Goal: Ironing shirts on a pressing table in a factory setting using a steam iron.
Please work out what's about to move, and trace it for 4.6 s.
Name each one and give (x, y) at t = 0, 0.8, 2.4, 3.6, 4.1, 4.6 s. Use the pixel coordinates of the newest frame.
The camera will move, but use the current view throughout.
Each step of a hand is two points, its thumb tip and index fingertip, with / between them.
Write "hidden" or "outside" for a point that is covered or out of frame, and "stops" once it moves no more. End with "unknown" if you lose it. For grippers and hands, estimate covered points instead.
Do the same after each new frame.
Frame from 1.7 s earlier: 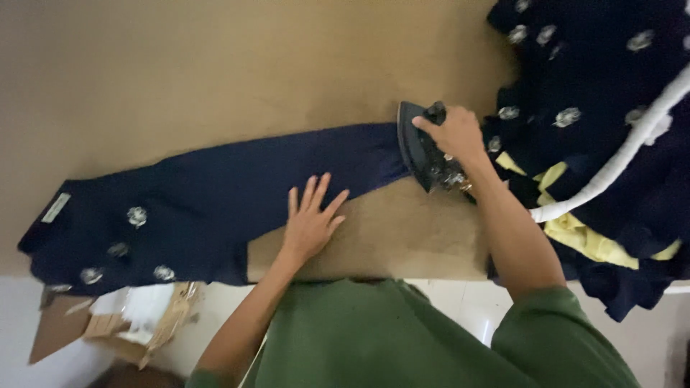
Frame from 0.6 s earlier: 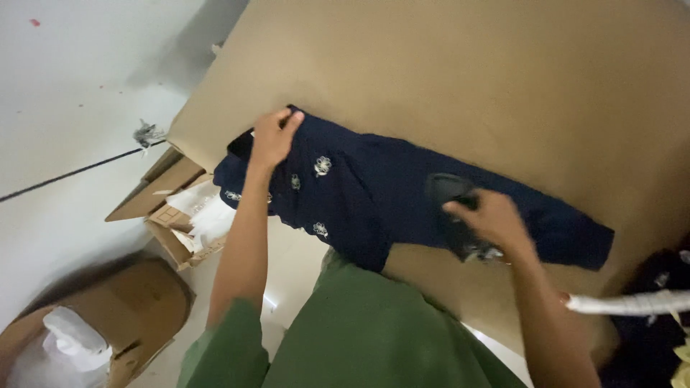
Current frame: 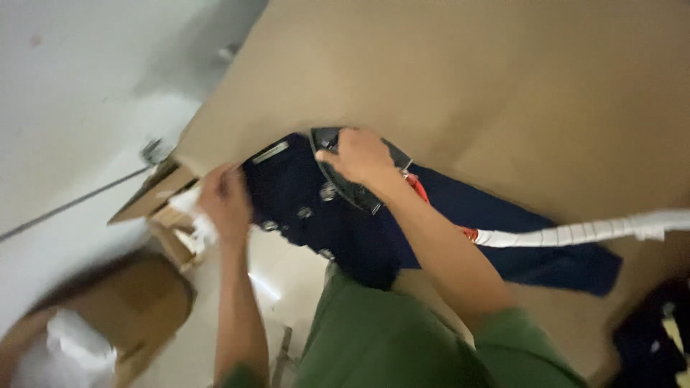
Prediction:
black steam iron with hose: (354, 166) (680, 246) (688, 180) (646, 211) (508, 257) (397, 270)
navy shirt with white embroidered flowers: (356, 221) (474, 243) (539, 320) (523, 288) (473, 274) (477, 265)
left hand: (233, 170)/(232, 165) (418, 196)/(398, 189) (325, 229)/(315, 200) (291, 167)/(271, 154) (283, 176)/(268, 182) (296, 181)/(274, 150)
right hand: (318, 152)/(346, 148) (664, 210)/(689, 242) (638, 271)/(637, 276) (652, 193)/(661, 217) (501, 254)/(526, 263) (372, 271)/(401, 265)

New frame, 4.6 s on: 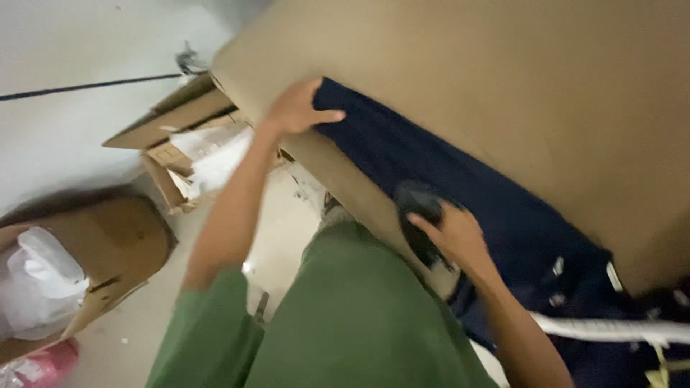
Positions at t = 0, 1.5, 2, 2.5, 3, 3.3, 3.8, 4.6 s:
black steam iron with hose: (427, 224) (598, 190) (636, 161) stops
navy shirt with white embroidered flowers: (496, 242) (504, 271) (504, 271) (546, 325) (467, 322) (465, 227) (476, 222) (452, 215)
left hand: (348, 112)/(327, 80) (360, 116)/(356, 76) (547, 233)/(554, 205) (529, 235)/(520, 228) (401, 170)/(384, 168) (475, 64)/(497, 25) (358, 13)/outside (322, 171)/(312, 154)
right hand: (406, 217)/(432, 221) (611, 161)/(630, 165) (661, 218)/(681, 217) outside outside (634, 308)/(663, 310) (638, 380)/(667, 381) (514, 330)/(538, 342)

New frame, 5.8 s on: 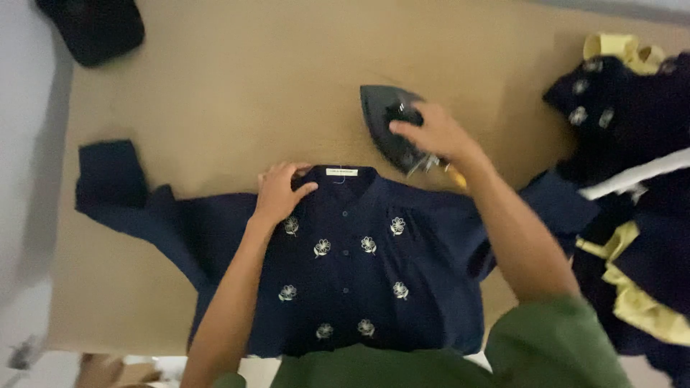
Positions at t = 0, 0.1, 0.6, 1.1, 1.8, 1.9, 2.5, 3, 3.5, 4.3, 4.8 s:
black steam iron with hose: (397, 127) (381, 161) (327, 183) (418, 156) (356, 300) (355, 298) (287, 290) (236, 309) (390, 322) (522, 326) (408, 246)
navy shirt with white embroidered flowers: (345, 269) (345, 269) (345, 269) (335, 272) (321, 272) (321, 272) (327, 261) (342, 267) (342, 267) (342, 267) (341, 275)
left hand: (319, 185)/(309, 170) (320, 179)/(310, 171) (303, 206)/(296, 208) (345, 224)/(336, 209) (311, 196)/(299, 178) (295, 201)/(280, 186) (279, 184)/(268, 181) (85, 311)/(92, 303) (327, 338)/(323, 333) (468, 226)/(462, 204) (425, 192)/(413, 189)
right hand: (389, 129)/(408, 135) (374, 153)/(396, 155) (293, 175)/(324, 174) (402, 198)/(409, 213) (321, 306)/(347, 290) (313, 301)/(341, 286) (241, 329)/(269, 313) (166, 348)/(178, 318) (369, 354)/(383, 340) (531, 346)/(541, 346) (397, 245)/(419, 242)

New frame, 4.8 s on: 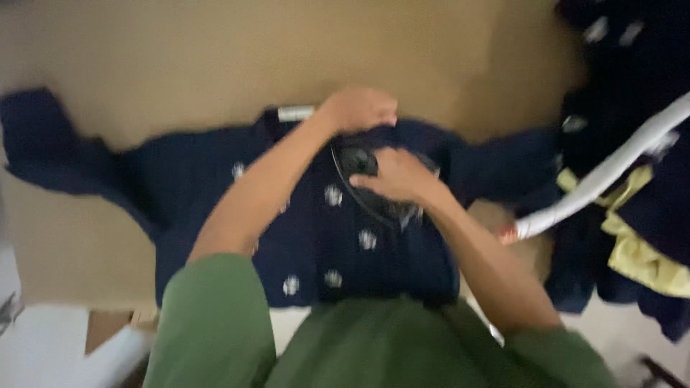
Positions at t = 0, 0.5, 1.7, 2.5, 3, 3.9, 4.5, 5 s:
black steam iron with hose: (379, 181) (471, 263) (510, 214) (510, 214) (505, 200) (453, 188) (354, 241) (359, 261)
navy shirt with white embroidered flowers: (307, 216) (303, 206) (302, 98) (295, 74) (304, 118) stops
left hand: (395, 117)/(384, 114) (399, 111)/(384, 106) outside (391, 205)/(394, 167) (467, 253)/(466, 210) (403, 247)/(388, 217) (287, 274)/(260, 251) (289, 258)/(290, 247)
right hand: (352, 181)/(379, 176) (464, 271)/(478, 254) outside outside (519, 200)/(531, 199) (451, 196)/(463, 194) (326, 286)/(337, 253) (314, 301)/(343, 268)

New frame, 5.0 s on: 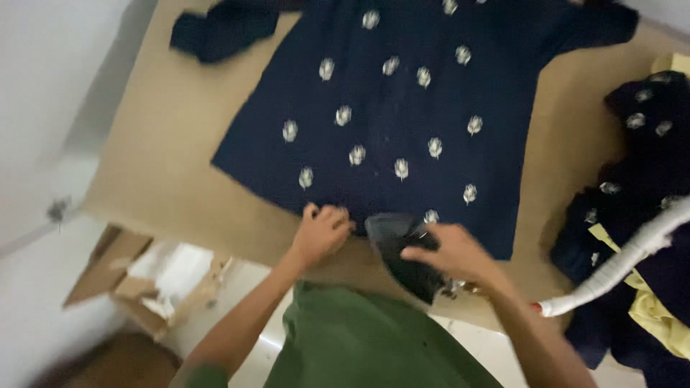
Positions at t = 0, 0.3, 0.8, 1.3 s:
black steam iron with hose: (410, 254) (417, 112) (411, 100) (365, 216)
left hand: (345, 237)/(347, 227) (356, 241)/(359, 229) (351, 236)/(357, 230) (284, 202)/(284, 209)
right hand: (396, 254)/(414, 241) (410, 75)/(426, 94) (402, 58)/(420, 73) (337, 209)/(357, 201)

